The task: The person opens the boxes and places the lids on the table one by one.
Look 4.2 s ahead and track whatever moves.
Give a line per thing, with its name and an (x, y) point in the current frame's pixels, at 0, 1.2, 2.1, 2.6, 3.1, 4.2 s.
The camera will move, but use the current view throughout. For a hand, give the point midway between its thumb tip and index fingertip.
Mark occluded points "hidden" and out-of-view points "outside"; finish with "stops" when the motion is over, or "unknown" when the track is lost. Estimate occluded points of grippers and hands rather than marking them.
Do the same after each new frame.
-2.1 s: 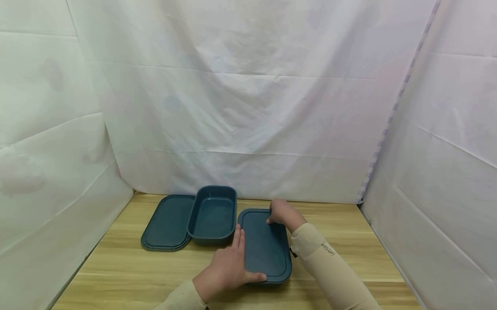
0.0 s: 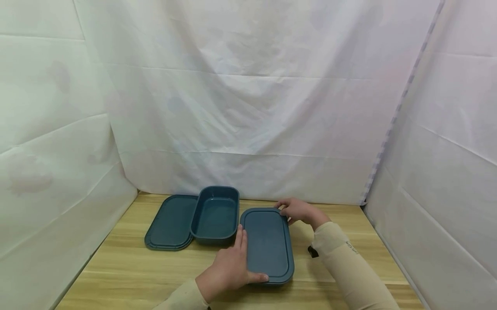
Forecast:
dark teal plastic box lid: (267, 244) (267, 244) (267, 243) (271, 237) (278, 234) (282, 229)
right hand: (277, 212) (279, 211) (280, 209) (286, 206) (293, 206) (303, 205)

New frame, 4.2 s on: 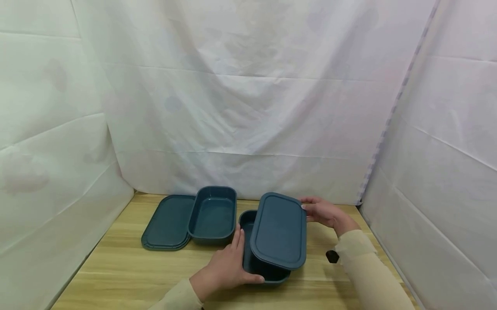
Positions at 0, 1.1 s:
dark teal plastic box lid: (280, 229) (284, 202)
right hand: (300, 205) (315, 193)

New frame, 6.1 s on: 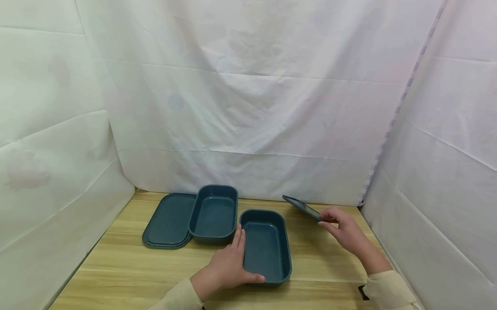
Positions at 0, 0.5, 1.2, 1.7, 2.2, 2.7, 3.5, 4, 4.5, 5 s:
dark teal plastic box lid: (304, 208) (304, 214) (308, 218) (310, 221) (311, 222) (312, 225) (312, 229) stops
right hand: (321, 224) (319, 232) (324, 239) (326, 244) (325, 249) (326, 252) (321, 262) (321, 264) (320, 264) (331, 236)

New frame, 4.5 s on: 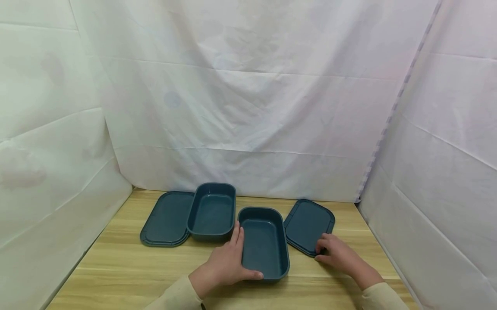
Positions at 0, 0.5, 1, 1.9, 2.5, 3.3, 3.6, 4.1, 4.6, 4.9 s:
right hand: (318, 261) (328, 233) (334, 217) (336, 218) (337, 220) (334, 214) (335, 209) (332, 205) (328, 202) (324, 202)

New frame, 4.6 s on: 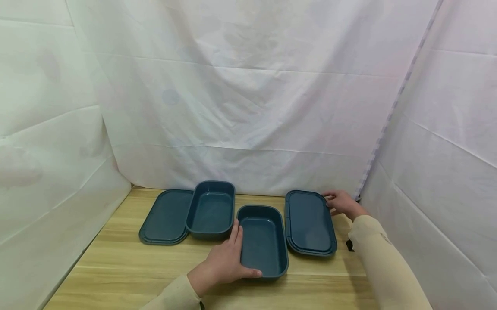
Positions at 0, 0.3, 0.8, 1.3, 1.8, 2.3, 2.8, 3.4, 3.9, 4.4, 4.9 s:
right hand: (327, 200) (324, 200) (322, 199) (321, 200) (320, 202) (319, 202) (319, 203) (318, 204) (320, 209) stops

